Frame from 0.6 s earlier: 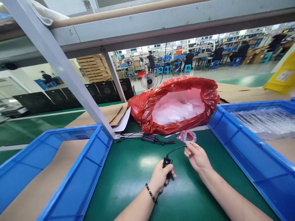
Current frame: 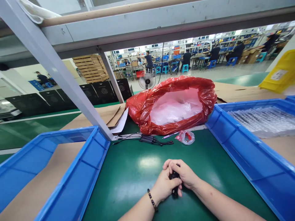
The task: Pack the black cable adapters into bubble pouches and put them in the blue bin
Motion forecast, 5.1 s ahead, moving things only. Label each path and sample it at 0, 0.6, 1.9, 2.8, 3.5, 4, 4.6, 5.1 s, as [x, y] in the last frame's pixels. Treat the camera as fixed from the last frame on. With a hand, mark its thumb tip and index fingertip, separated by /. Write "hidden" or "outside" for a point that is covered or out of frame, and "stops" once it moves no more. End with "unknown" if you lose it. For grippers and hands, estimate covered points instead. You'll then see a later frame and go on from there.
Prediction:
black cable adapter: [175, 182] [167, 162] [158, 159] [171, 164] [166, 157] [165, 155] [160, 161] [170, 166]
clear bubble pouch: hidden hidden [171, 153] [176, 149] [169, 152] [164, 148] [160, 161] [170, 166]
left hand: [184, 177]/[180, 173] [175, 169]/[172, 173] [168, 161]/[168, 161] [177, 174]/[175, 165] [172, 166]/[169, 161] [158, 155]/[165, 153] [168, 164]/[166, 158] [179, 174]/[176, 164]
right hand: [170, 164]/[167, 169] [163, 122]/[162, 122] [174, 153]/[170, 151] [178, 155]/[176, 157] [177, 158]/[175, 149] [171, 170]/[165, 156] [168, 170]/[167, 153] [170, 167]/[166, 164]

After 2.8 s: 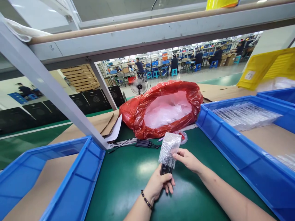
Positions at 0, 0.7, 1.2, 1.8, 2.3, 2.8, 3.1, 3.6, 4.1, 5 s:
black cable adapter: [166, 166] [162, 159] [161, 156] [157, 163] [167, 167] [181, 152] [207, 141] [213, 139] [209, 138] [220, 148]
clear bubble pouch: [169, 150] [164, 154] [159, 150] [157, 163] [167, 167] [181, 152] [207, 141] [213, 139] [209, 138] [220, 148]
left hand: [173, 174]/[171, 166] [168, 167]/[165, 162] [153, 158]/[160, 155] [163, 166]/[161, 160] [174, 174]/[172, 165] [172, 171]/[171, 167] [173, 172]/[172, 171] [173, 171]/[173, 171] [173, 172]/[172, 171] [155, 163]/[157, 155]
right hand: [172, 155]/[171, 158] [171, 159]/[169, 150] [167, 171]/[160, 158] [165, 171]/[162, 155] [165, 168]/[162, 166] [181, 154]/[179, 137] [207, 143]/[203, 139] [219, 145]/[215, 144] [208, 141]/[207, 137] [166, 164]/[169, 167]

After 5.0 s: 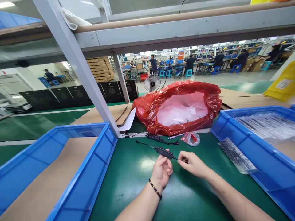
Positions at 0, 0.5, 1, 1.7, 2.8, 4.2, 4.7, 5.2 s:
black cable adapter: [164, 153] [167, 155] [167, 157] [165, 160] [175, 167] [180, 171] [165, 161] [185, 172]
left hand: [167, 157]/[168, 150] [171, 157]/[158, 145] [168, 154]/[166, 152] [168, 154]/[167, 156] [181, 163]/[180, 166] [189, 173]/[183, 174] [170, 154]/[170, 157] [195, 183]/[191, 175]
right hand: [178, 160]/[180, 164] [174, 168]/[176, 174] [170, 172]/[171, 179] [169, 173]/[174, 183] [178, 158]/[174, 159] [194, 143]/[195, 146] [173, 167]/[178, 164] [182, 159]/[181, 168]

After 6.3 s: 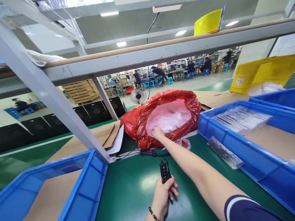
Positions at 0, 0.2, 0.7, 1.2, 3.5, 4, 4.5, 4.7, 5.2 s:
black cable adapter: [165, 173] [161, 172] [165, 176] [176, 178] hidden hidden [173, 171] [170, 172] [167, 181]
clear bubble pouch: hidden [164, 129] [174, 163] [188, 152] hidden hidden [173, 170] [169, 171] [167, 180]
left hand: [174, 176]/[173, 178] [171, 174]/[171, 176] [174, 177]/[174, 177] [184, 186]/[184, 188] unknown
right hand: [152, 131]/[151, 129] [158, 134]/[155, 133] [181, 164]/[182, 156] [185, 157]/[182, 156] unknown

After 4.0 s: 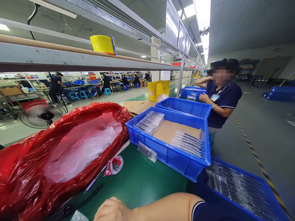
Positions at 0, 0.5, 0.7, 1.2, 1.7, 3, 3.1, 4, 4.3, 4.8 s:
black cable adapter: hidden outside outside outside outside [141, 154] [140, 154] [145, 159] stops
clear bubble pouch: hidden outside outside outside outside [141, 154] [140, 154] [145, 159] stops

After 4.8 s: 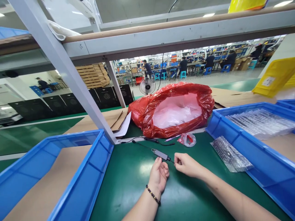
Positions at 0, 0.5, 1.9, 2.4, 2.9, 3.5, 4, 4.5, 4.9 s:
black cable adapter: [161, 155] [167, 160] [170, 172] [172, 172] [174, 175] [177, 175] [172, 171] [173, 164] [165, 160]
left hand: [163, 157]/[163, 162] [166, 162]/[169, 158] [175, 164]/[173, 166] [179, 167]/[178, 168] [179, 169]/[180, 173] [185, 174]/[181, 177] [179, 168]/[177, 167] [181, 174]/[180, 176] [175, 166]/[173, 168]
right hand: [176, 165]/[176, 165] [176, 165]/[177, 170] [178, 165]/[177, 169] [176, 162]/[174, 167] [178, 162]/[179, 167] [193, 144]/[194, 149] [176, 174]/[170, 165] [170, 137]/[169, 141] [165, 125]/[166, 120]

